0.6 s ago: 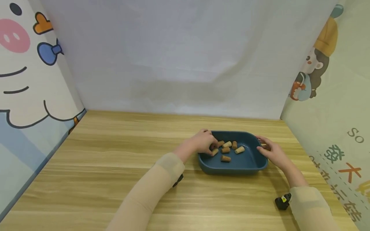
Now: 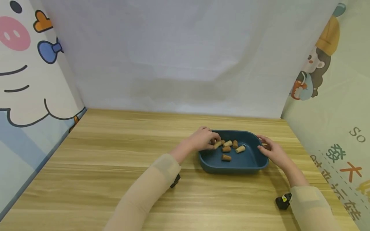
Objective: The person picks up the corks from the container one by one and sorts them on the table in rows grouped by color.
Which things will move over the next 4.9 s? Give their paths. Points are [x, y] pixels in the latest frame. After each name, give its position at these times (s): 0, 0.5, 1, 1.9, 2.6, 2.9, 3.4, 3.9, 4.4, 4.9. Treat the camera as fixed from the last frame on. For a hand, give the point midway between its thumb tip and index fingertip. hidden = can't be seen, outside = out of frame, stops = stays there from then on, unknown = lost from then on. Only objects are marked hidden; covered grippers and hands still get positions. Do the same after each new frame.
light tan cork: [217, 145] [215, 140] [209, 134] [179, 128] [178, 133] [178, 133] stops
left hand: [214, 143] [212, 137] [205, 134] [186, 129] [178, 132] [178, 132] [178, 135] [178, 135] [178, 132] [180, 127]

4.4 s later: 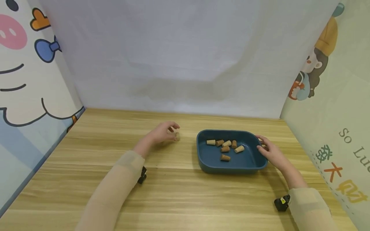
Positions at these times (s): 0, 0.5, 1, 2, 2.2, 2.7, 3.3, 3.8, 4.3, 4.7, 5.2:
left hand: [177, 132] [179, 127] [194, 131] [208, 137] [209, 139] [207, 141] [206, 143] [206, 142] [208, 142] [210, 138] [208, 137]

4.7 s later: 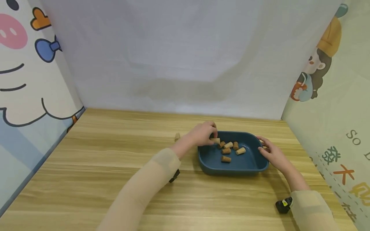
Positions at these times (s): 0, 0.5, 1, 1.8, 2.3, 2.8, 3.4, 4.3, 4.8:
light tan cork: [216, 141] [214, 139] [205, 137] [176, 127] [169, 130] [168, 132] [168, 136] stops
left hand: [211, 139] [210, 138] [202, 136] [177, 128] [171, 132] [169, 131] stops

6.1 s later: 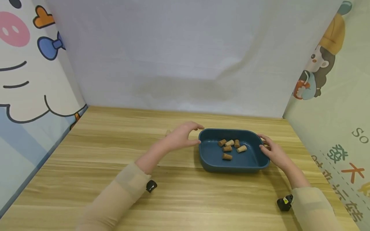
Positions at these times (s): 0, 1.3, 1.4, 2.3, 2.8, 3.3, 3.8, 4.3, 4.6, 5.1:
light tan cork: [230, 143] [230, 143] [230, 143] [230, 144] [229, 150] [229, 151] [228, 151] [225, 144] [221, 138] [211, 133]
dark brown cork: [227, 157] [227, 157] [227, 157] [227, 157] [228, 159] [229, 164] stops
left hand: [199, 134] [227, 142] [227, 142] [228, 144] [226, 146] [226, 149] [224, 148] [222, 142] [218, 138] [208, 132]

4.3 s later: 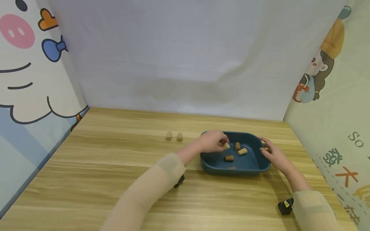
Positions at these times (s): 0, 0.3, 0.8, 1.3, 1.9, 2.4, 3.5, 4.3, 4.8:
light tan cork: [225, 146] [222, 140] [212, 134] [195, 127] [177, 122] [163, 123] [159, 135] stops
left hand: [222, 144] [218, 140] [209, 133] [197, 129] [177, 122] [164, 122] [160, 133] stops

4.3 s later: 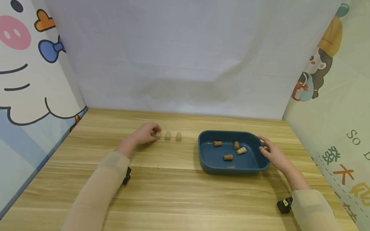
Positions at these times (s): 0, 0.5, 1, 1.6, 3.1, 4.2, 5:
light tan cork: [241, 150] [241, 150] [241, 150] [241, 150] [241, 150] [241, 150] [237, 157]
left hand: [159, 134] [158, 133] [159, 133] [164, 128] [225, 140] [236, 151] [234, 153]

